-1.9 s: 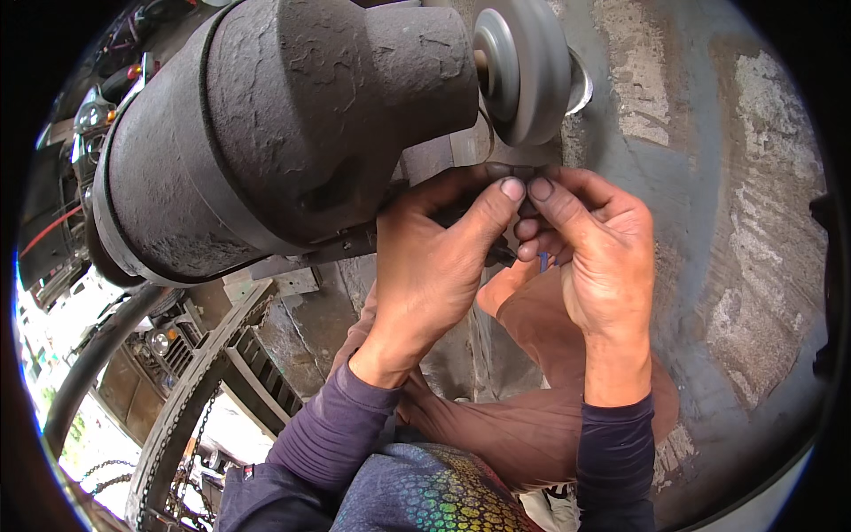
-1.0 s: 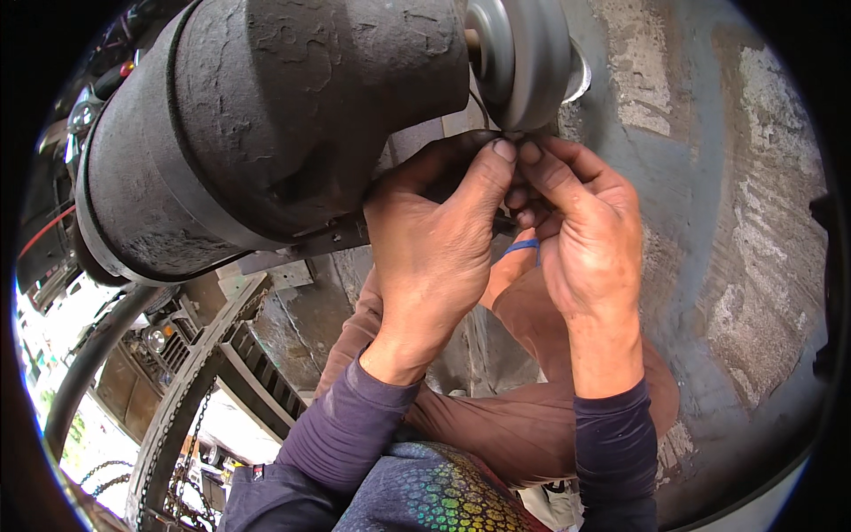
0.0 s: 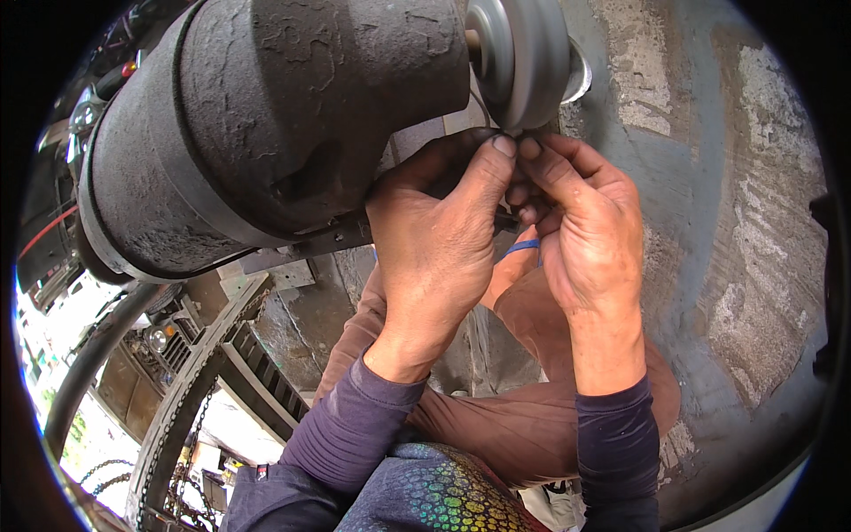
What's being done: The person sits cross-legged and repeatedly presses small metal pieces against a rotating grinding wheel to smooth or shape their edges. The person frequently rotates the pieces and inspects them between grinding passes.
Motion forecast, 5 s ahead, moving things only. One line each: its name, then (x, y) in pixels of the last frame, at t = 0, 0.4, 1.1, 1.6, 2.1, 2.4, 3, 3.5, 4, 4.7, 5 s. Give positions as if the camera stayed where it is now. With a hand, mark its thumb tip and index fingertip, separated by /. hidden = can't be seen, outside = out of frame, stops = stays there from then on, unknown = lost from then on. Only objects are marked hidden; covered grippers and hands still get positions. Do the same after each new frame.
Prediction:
small gray carbon brush with copper lead: (515, 134) (510, 133) (491, 133) (495, 134) (508, 133) (515, 133) (509, 132) (492, 134) (495, 132) (519, 133) (514, 131)
left hand: (504, 140)/(513, 153) (501, 140)/(506, 150) (484, 145)/(494, 148) (490, 142)/(500, 149) (501, 141)/(506, 148) (509, 141)/(513, 148) (499, 140)/(507, 146) (487, 145)/(500, 148) (491, 142)/(501, 149) (513, 140)/(519, 144) (504, 140)/(511, 143)
right hand: (533, 141)/(519, 142) (526, 141)/(515, 140) (509, 145)/(499, 141) (512, 143)/(503, 139) (525, 141)/(514, 140) (534, 141)/(519, 139) (527, 141)/(513, 140) (512, 140)/(500, 139) (515, 138)/(502, 137) (537, 138)/(524, 136) (532, 138)/(520, 137)

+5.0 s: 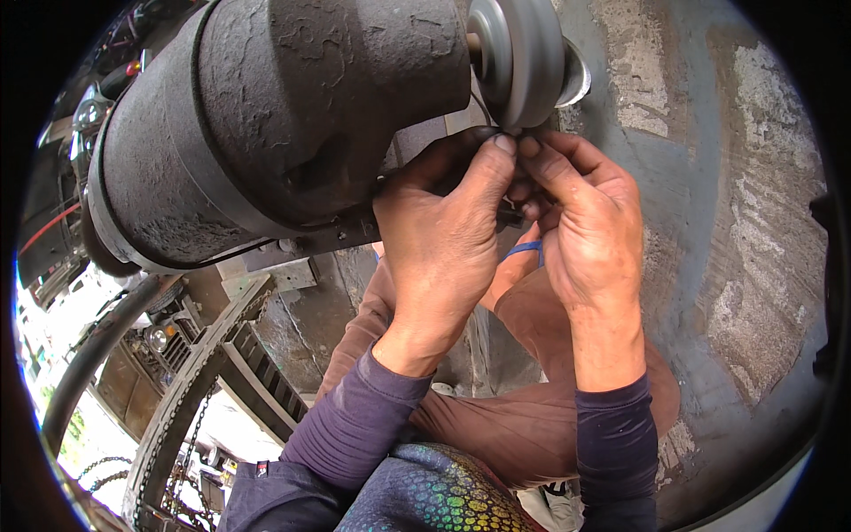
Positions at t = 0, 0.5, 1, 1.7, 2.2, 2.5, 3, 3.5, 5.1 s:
small gray carbon brush with copper lead: (513, 132) (493, 133) (496, 131) (529, 145) (504, 238) (507, 293) (466, 293) (465, 280) (441, 345)
black ring-shaped brush holder: (508, 214) (492, 214) (494, 212) (514, 227) (428, 280) (419, 310) (404, 358) (403, 334) (396, 363)
left hand: (503, 139)/(510, 144) (487, 141)/(497, 145) (491, 141)/(500, 145) (523, 154)/(527, 159) (488, 259)/(483, 220) (471, 307)/(486, 294) (457, 307)/(459, 283) (400, 240)/(456, 243) (418, 383)/(444, 309)
right hand: (530, 138)/(519, 137) (510, 140)/(498, 139) (514, 138)/(502, 138) (547, 152)/(535, 147) (530, 241)/(525, 224) (523, 315)/(506, 288) (483, 315)/(475, 296) (496, 309)/(497, 282) (468, 354)/(480, 336)

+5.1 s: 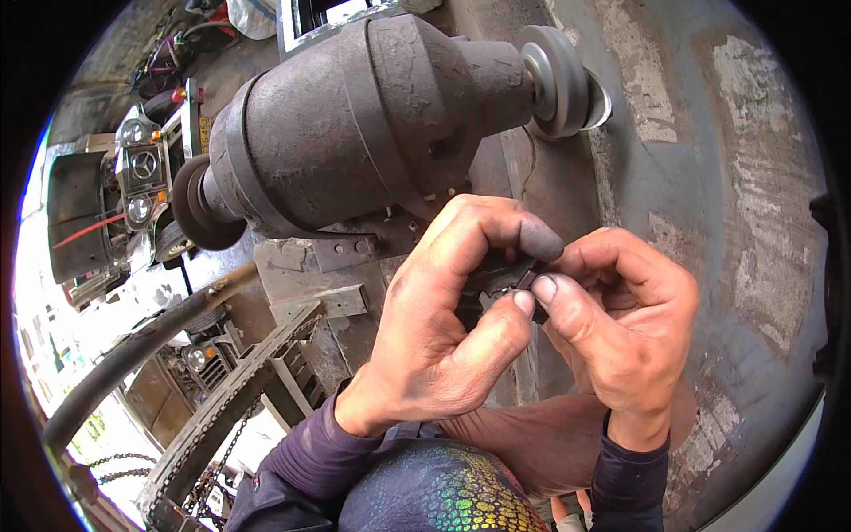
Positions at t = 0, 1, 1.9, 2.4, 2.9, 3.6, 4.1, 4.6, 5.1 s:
small gray carbon brush with copper lead: (528, 279) (522, 297) (537, 294) (545, 278) (543, 277) (528, 282) (551, 232) (556, 207) (555, 163)
black ring-shaped brush holder: (495, 293) (504, 318) (519, 326) (511, 314) (508, 311) (507, 316) (504, 295) (526, 269) (548, 223)
left hand: (512, 310)/(530, 247) (500, 292)/(522, 255) (508, 279)/(540, 248) (512, 255)/(541, 241) (517, 256)/(543, 243) (486, 255)/(538, 234) (509, 238)/(535, 227) (556, 216)/(555, 215) (553, 163)/(551, 171)
right hand: (549, 284)/(556, 270) (549, 312)/(553, 298) (569, 317)/(576, 300) (572, 286)/(569, 268) (565, 276)/(565, 263) (568, 302)/(569, 284) (576, 257)/(578, 238) (580, 217)/(572, 214) (568, 172)/(563, 171)

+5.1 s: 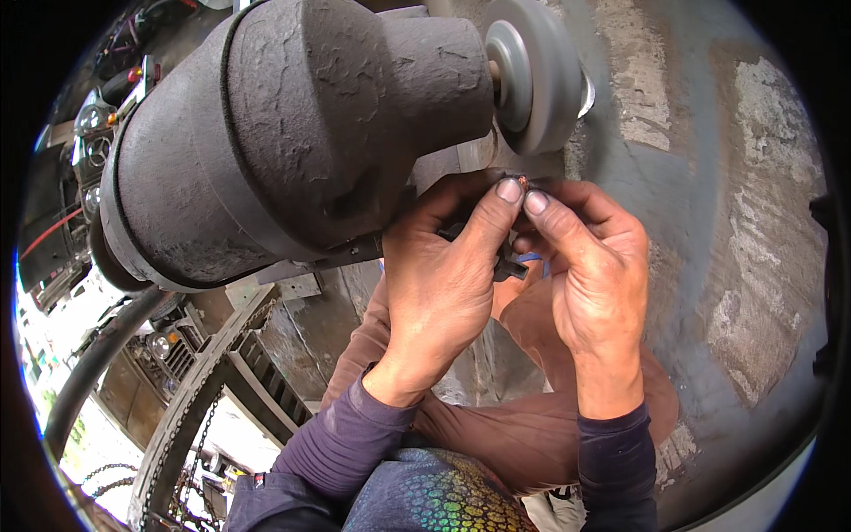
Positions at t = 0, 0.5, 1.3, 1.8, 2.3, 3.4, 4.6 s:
small gray carbon brush with copper lead: (519, 180) (512, 164) (516, 160) (518, 161) (523, 161) (525, 160) (514, 227)
black ring-shaped brush holder: (503, 257) (503, 250) (508, 248) (510, 248) (514, 247) (515, 247) (463, 284)
left hand: (515, 184)/(513, 186) (505, 169)/(514, 177) (507, 164)/(516, 175) (513, 165)/(521, 172) (517, 167)/(523, 172) (516, 163)/(524, 170) (505, 230)/(492, 231)
right hand: (534, 194)/(528, 190) (534, 183)/(519, 176) (537, 177)/(521, 170) (541, 177)/(525, 171) (546, 178)/(530, 171) (547, 175)/(531, 168) (519, 249)/(515, 224)

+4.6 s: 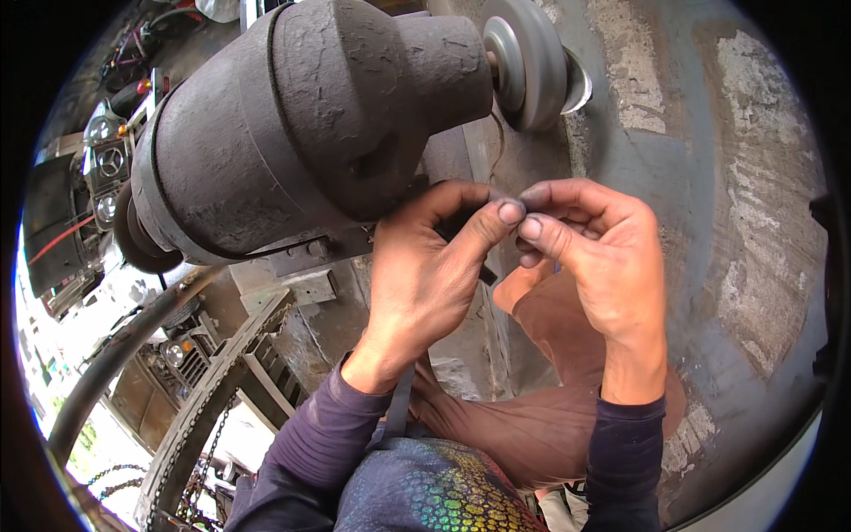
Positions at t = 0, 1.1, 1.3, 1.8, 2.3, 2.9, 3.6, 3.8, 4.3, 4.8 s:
small gray carbon brush with copper lead: (521, 203) (520, 150) (522, 150) (524, 143) (526, 143) (528, 141) (527, 140) (525, 140) (518, 140) (515, 141)
black ring-shaped brush holder: (476, 259) (497, 227) (493, 223) (498, 220) stops
left hand: (512, 204)/(501, 210) (503, 153)/(520, 164) (502, 149)/(519, 161) (507, 149)/(526, 157) (507, 146)/(528, 159) (509, 144)/(530, 155) (508, 144)/(531, 161) (506, 143)/(528, 155) (500, 146)/(520, 154) (496, 151)/(518, 156)
right hand: (527, 221)/(521, 201) (536, 165)/(526, 156) (534, 161)/(524, 155) (544, 154)/(530, 151) (546, 155)/(533, 149) (547, 153)/(535, 147) (546, 153)/(533, 149) (543, 152)/(531, 147) (535, 152)/(525, 147) (534, 152)/(522, 147)

